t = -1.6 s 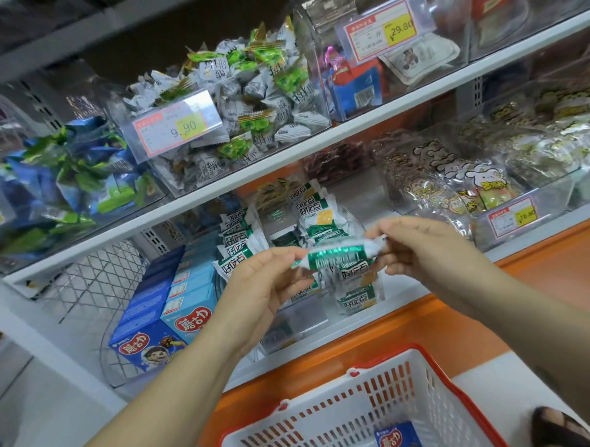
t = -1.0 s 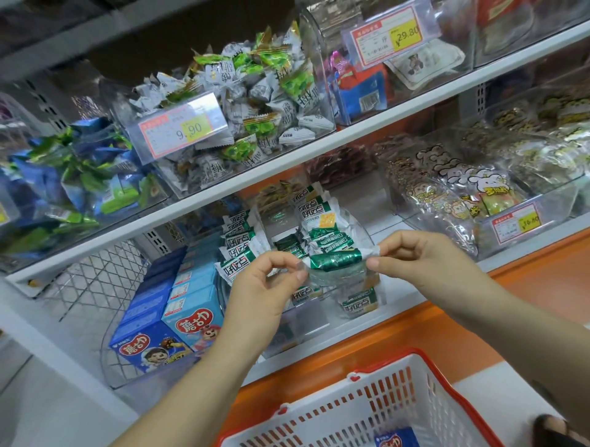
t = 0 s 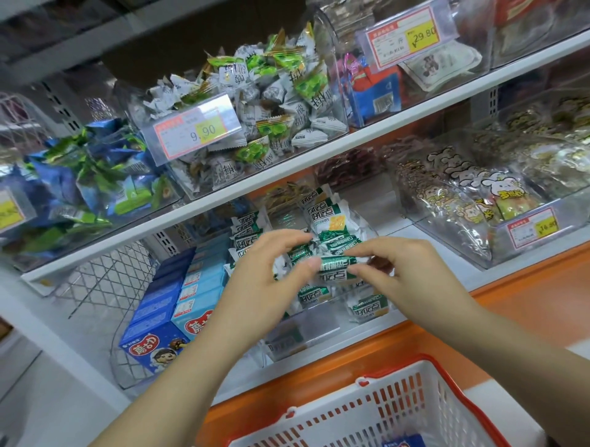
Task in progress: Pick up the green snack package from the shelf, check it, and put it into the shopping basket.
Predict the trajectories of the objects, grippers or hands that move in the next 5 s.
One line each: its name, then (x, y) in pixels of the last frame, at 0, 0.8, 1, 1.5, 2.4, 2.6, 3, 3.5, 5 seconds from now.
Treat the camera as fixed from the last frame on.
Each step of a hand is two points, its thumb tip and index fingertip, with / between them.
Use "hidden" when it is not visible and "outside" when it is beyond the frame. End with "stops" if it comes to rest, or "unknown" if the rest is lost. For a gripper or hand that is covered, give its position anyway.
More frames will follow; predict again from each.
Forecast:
green and white cracker packet: (334, 269) (315, 289) (320, 295) (332, 318) (325, 318) stops
green and white cracker packet: hidden hidden hidden (312, 276) (312, 287) (314, 288) (308, 276) (333, 260) (355, 253)
left hand: (321, 254)/(322, 235) (313, 293)/(306, 286) (318, 296)/(311, 303) (333, 336)/(329, 318) (327, 292)/(315, 279) (323, 286)/(316, 274) (307, 258)/(301, 261) (312, 255)/(312, 251) (324, 230)/(337, 246)
right hand: (346, 264)/(338, 247) (364, 256)/(358, 254) (365, 258)/(357, 256) (367, 264)/(361, 261) (365, 279)/(350, 261) (360, 296)/(343, 262) (360, 298)/(343, 263) (340, 280)/(333, 227) (381, 236)/(374, 250)

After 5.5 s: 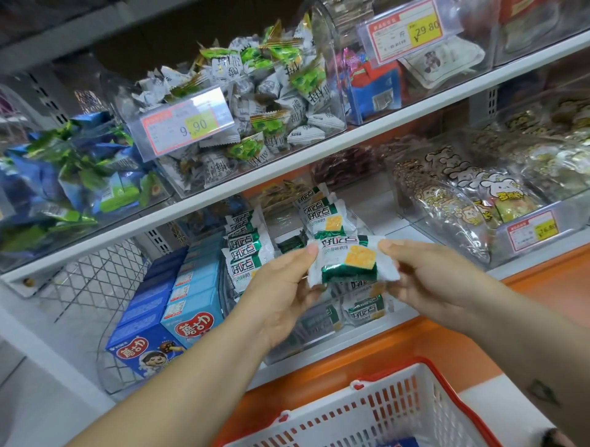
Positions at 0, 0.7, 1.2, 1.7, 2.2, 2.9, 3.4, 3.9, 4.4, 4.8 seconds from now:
green and white cracker packet: (350, 260) (337, 241) (343, 245) (338, 260) (323, 264) (315, 285) (317, 295) (312, 303) stops
left hand: (321, 246)/(327, 251) (318, 259)/(305, 234) (315, 259)/(314, 259) (311, 260)/(322, 257) (321, 264)/(326, 237) (315, 283)/(308, 272) (315, 301)/(318, 280) (311, 302)/(323, 297) (305, 269)/(306, 261) (301, 286)/(286, 274)
right hand: (376, 245)/(374, 254) (357, 251)/(360, 238) (375, 238)/(372, 242) (365, 256)/(365, 243) (346, 268)/(342, 237) (369, 256)/(364, 247) (371, 255)/(365, 248) (366, 262)/(361, 255) (372, 260)/(367, 253) (365, 262)/(361, 255)

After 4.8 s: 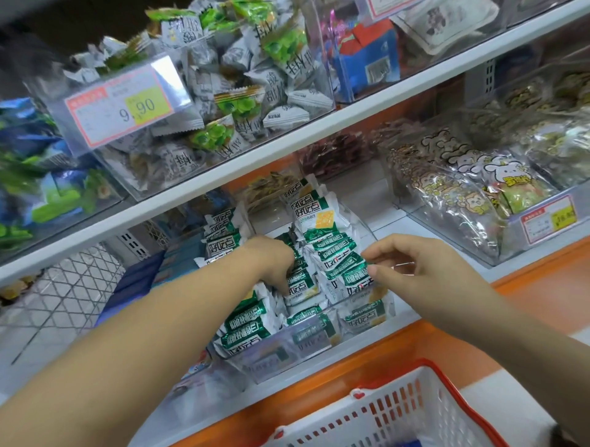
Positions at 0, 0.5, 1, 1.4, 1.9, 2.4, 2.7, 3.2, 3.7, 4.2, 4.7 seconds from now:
green and white cracker packet: (301, 284) (272, 252) hidden hidden hidden (348, 285) (358, 275) (331, 267) (319, 270) (277, 331) (253, 277)
left hand: (291, 291)/(274, 278) (276, 231)/(264, 236) (281, 237)/(281, 253) (304, 263)/(303, 251) (279, 254)/(284, 249) (322, 268)/(334, 249) (309, 272)/(317, 256) (299, 257)/(312, 256) (315, 274)/(302, 245) (269, 346)/(272, 320) (220, 300)/(227, 271)
right hand: (364, 267)/(359, 259) (362, 268)/(356, 260) (353, 258)/(352, 229) (345, 275)/(354, 243) (354, 260)/(360, 258) (376, 228)/(374, 244) (375, 230)/(363, 237) (372, 228)/(364, 250) (354, 262)/(349, 244) (309, 318)/(292, 277) (279, 279)/(269, 255)

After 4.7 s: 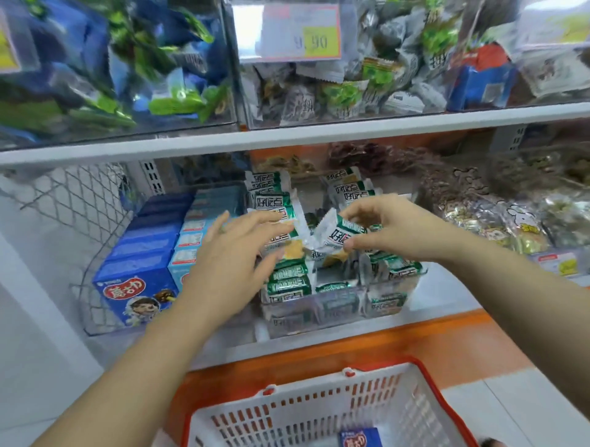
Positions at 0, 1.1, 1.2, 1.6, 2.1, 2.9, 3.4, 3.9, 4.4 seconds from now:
green and white cracker packet: (337, 233) (329, 274) stops
green and white cracker packet: hidden hidden (319, 250) (323, 248) (322, 248) (335, 205) (339, 307) (340, 309) (357, 318)
left hand: (285, 247)/(292, 224) (271, 248)/(276, 225) (269, 245)/(272, 220) (280, 242)/(293, 201) (277, 248)/(287, 210) (274, 239)/(280, 209) (316, 304)/(317, 309) (309, 316)/(311, 313) (333, 337)/(338, 311)
right hand: (340, 245)/(337, 221) (327, 267)/(325, 265) (324, 248)/(308, 237) (320, 239)/(309, 226) (321, 252)/(322, 235) (347, 210)/(339, 188) (352, 315)/(358, 282) (381, 316)/(380, 311) (379, 283)/(380, 298)

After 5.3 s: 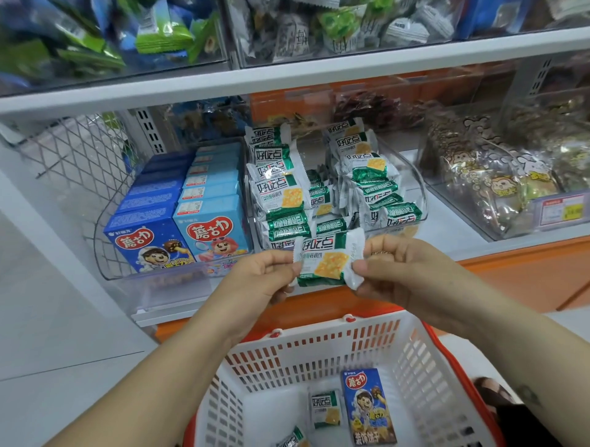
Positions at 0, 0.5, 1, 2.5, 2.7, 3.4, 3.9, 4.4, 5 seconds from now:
green and white cracker packet: (328, 258) (334, 254) (329, 263) (330, 193) (326, 206) (329, 215) stops
green and white cracker packet: (321, 200) (321, 200) (321, 200) (321, 200) (321, 200) (321, 200) (319, 197) (319, 161) (346, 200)
left hand: (300, 265)/(303, 259) (301, 260)/(301, 254) (300, 256)/(298, 237) (287, 205)/(290, 163) (288, 206)/(291, 165) (294, 191)/(291, 148) (292, 194)/(291, 150) (296, 194)/(290, 152) (327, 197)/(326, 169)
right hand: (352, 266)/(358, 264) (364, 251)/(368, 260) (354, 253)/(354, 238) (328, 188)/(319, 172) (323, 202)/(318, 189) (320, 202)/(311, 186) (322, 191)/(319, 184) (316, 139)/(324, 144) (369, 181)/(375, 195)

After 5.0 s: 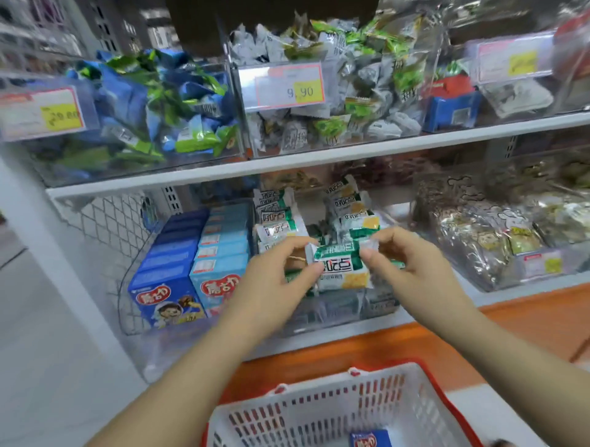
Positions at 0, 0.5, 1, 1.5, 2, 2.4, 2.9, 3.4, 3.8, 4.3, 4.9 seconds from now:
green and white cracker packet: (340, 265) (337, 305) (351, 315) (347, 315) (332, 316) (332, 315) (344, 309) (333, 312) (351, 314) (332, 229) (321, 250)
left hand: (324, 261)/(323, 237) (303, 297)/(312, 295) (331, 335)/(326, 312) (318, 330)/(319, 320) (307, 315)/(293, 283) (304, 314)/(304, 300) (315, 319)/(314, 310) (304, 313)/(303, 296) (320, 312)/(326, 310) (291, 245)/(289, 216) (293, 260)/(296, 223)
right hand: (359, 248)/(365, 260) (366, 299)/(367, 301) (363, 290)/(359, 303) (372, 293)/(370, 305) (346, 326)/(359, 313) (358, 306)/(353, 320) (372, 294)/(366, 314) (367, 303)/(355, 278) (350, 328)/(340, 298) (339, 235)/(335, 219) (324, 254)/(318, 244)

